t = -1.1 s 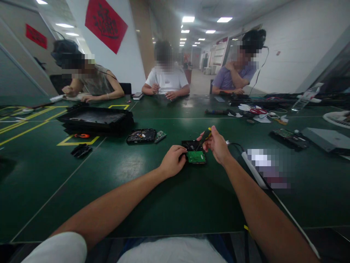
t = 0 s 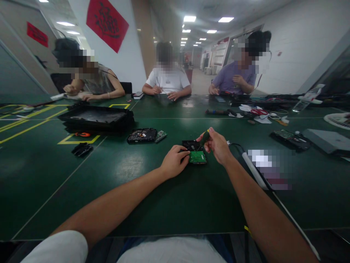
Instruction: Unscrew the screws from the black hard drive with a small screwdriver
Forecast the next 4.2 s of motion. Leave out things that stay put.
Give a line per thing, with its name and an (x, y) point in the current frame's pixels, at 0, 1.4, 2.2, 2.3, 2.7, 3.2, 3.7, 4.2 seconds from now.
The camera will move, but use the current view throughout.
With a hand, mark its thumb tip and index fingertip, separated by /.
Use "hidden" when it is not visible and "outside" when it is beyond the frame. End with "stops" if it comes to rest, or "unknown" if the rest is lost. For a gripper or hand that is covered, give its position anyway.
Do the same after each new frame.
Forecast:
left hand: (188, 156)/(192, 153) (186, 159)/(195, 158) (188, 161)/(195, 162) (188, 161)/(195, 162) (188, 161)/(195, 162) (188, 161)/(195, 162) (188, 159)/(195, 158) (186, 150)/(187, 153)

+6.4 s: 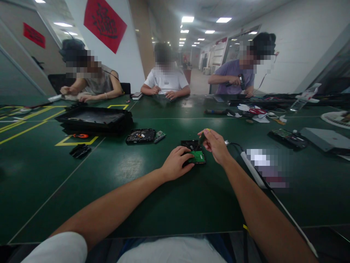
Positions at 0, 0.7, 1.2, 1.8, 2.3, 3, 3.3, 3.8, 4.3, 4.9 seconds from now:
right hand: (205, 130)/(201, 135) (205, 130)/(200, 134) (206, 129)/(202, 134) (207, 129)/(205, 134) (209, 128)/(204, 134) (209, 128)/(205, 134) stops

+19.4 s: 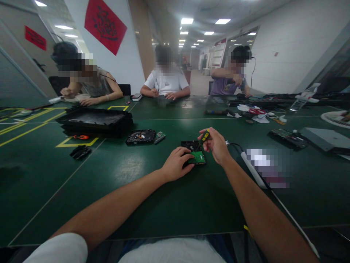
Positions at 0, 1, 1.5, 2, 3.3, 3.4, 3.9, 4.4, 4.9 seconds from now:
right hand: (210, 127)/(201, 133) (210, 127)/(201, 135) (206, 129)/(202, 135) (204, 130)/(202, 136) (208, 128)/(201, 135) (208, 128)/(200, 134) (208, 128)/(202, 135) (205, 130)/(202, 136) (204, 131)/(203, 135)

